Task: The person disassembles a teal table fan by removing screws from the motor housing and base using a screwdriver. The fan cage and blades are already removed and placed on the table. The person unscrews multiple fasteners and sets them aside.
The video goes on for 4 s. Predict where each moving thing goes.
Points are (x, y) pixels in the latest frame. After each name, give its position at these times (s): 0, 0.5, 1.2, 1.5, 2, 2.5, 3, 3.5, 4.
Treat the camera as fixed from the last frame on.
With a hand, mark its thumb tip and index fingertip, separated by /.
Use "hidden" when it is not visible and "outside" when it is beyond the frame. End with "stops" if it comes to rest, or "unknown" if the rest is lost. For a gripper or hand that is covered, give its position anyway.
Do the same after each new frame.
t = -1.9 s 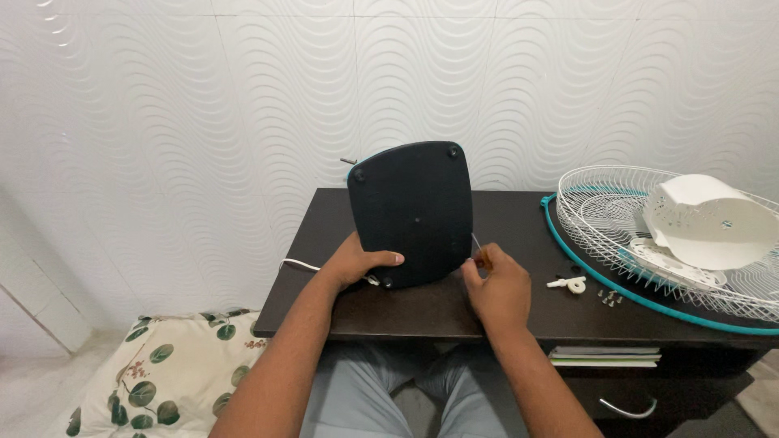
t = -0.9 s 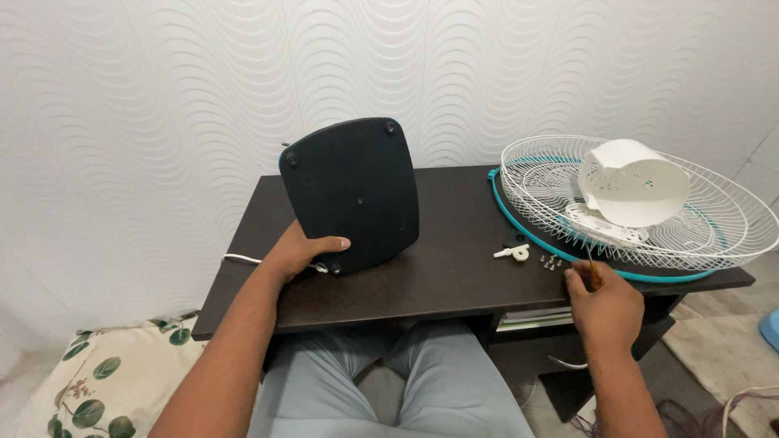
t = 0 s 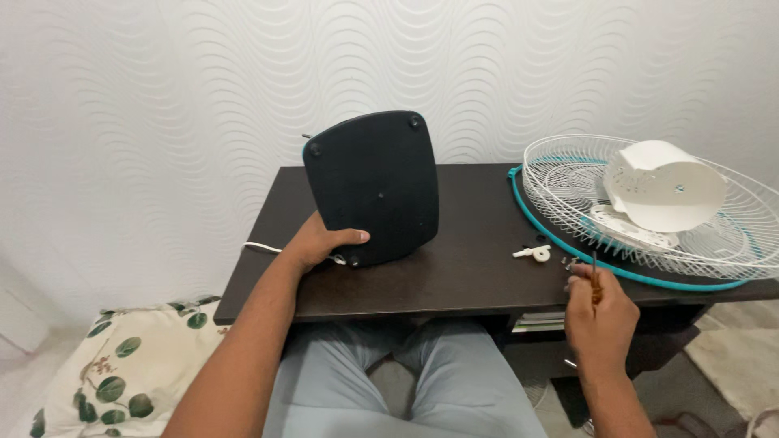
yellow-handled screwdriver: (595, 282) (430, 261) (391, 273) (391, 275) (389, 282) (374, 276) stops
right hand: (580, 279)/(577, 269) (433, 282)/(431, 252) (389, 273)/(388, 263) (388, 277)/(385, 264) (385, 284)/(385, 271) (386, 279)/(384, 280) (384, 277)/(380, 282) (381, 277)/(378, 284) (381, 274)/(384, 281)

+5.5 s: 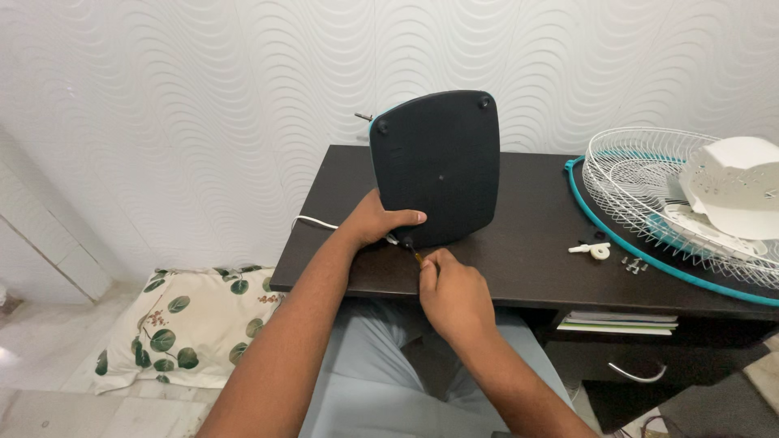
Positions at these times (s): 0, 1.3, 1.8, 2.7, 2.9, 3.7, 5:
right hand: (429, 263)/(429, 271) (439, 256)/(421, 264) (431, 265)/(410, 268) (413, 267)/(416, 266) (407, 261)/(418, 270) (412, 259)/(425, 264) (421, 264)/(429, 260)

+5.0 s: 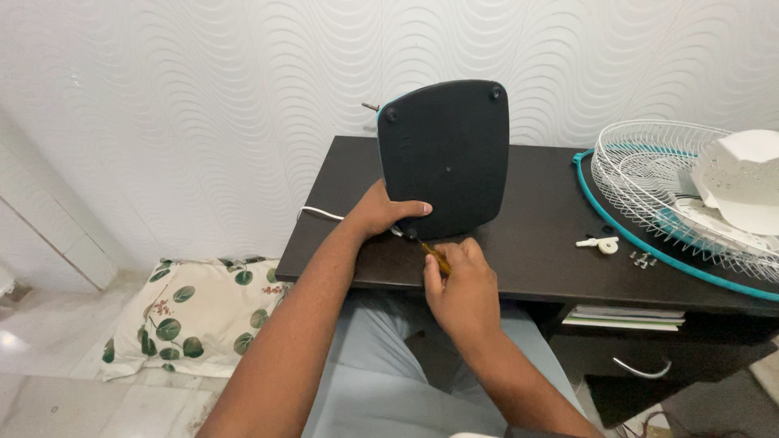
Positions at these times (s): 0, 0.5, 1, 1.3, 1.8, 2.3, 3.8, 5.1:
yellow-handled screwdriver: (436, 258) (425, 249) (420, 254) (424, 256) (427, 255) (426, 264) (433, 273) (435, 278)
right hand: (429, 259)/(437, 255) (423, 253)/(437, 257) (419, 260)/(425, 254) (417, 258)/(429, 261) (418, 255)/(431, 261) (410, 259)/(432, 255) (419, 266)/(429, 261) (422, 274)/(423, 261)

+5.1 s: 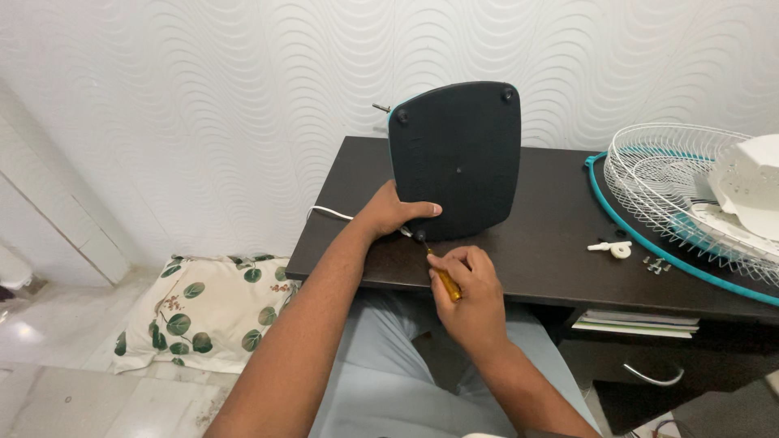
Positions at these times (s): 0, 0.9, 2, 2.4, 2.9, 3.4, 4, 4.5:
yellow-handled screwdriver: (444, 276) (460, 226) (457, 214) (457, 213) (465, 211) (458, 215) (458, 214) (451, 209)
right hand: (431, 273)/(433, 259) (426, 237)/(436, 241) (424, 239)/(432, 235) (429, 239)/(433, 226) (430, 239)/(431, 226) (426, 242)/(427, 234) (416, 232)/(434, 240) (420, 240)/(428, 236)

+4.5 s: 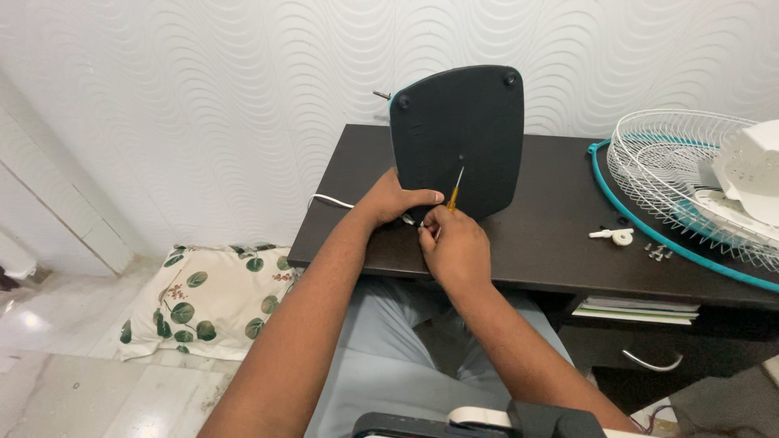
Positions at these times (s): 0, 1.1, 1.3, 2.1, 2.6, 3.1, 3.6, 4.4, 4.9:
table fan body with black base: (458, 147) (431, 141) (422, 137) (432, 142) (426, 141) stops
left hand: (439, 200)/(430, 179) (405, 155)/(392, 142) (394, 157)/(385, 149) (425, 196)/(388, 162) (407, 211)/(384, 206) (401, 226)/(399, 217) (416, 227)/(414, 219) stops

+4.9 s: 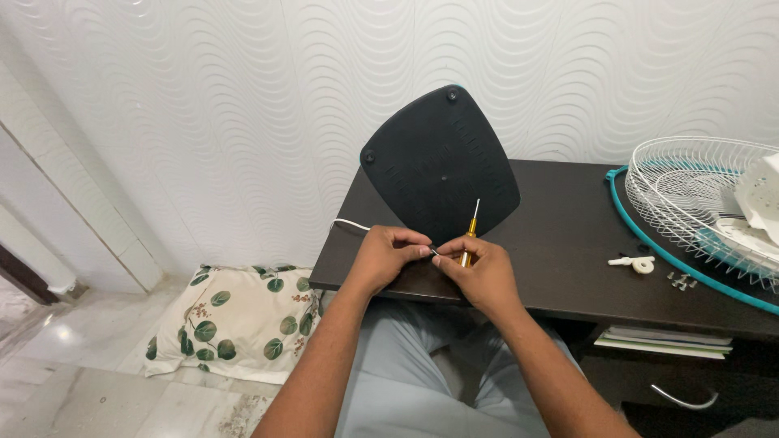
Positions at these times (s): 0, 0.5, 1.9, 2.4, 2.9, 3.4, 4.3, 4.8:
left hand: (427, 252)/(427, 244) (427, 251)/(428, 243) (431, 250)/(437, 246) (432, 260)/(438, 260) stops

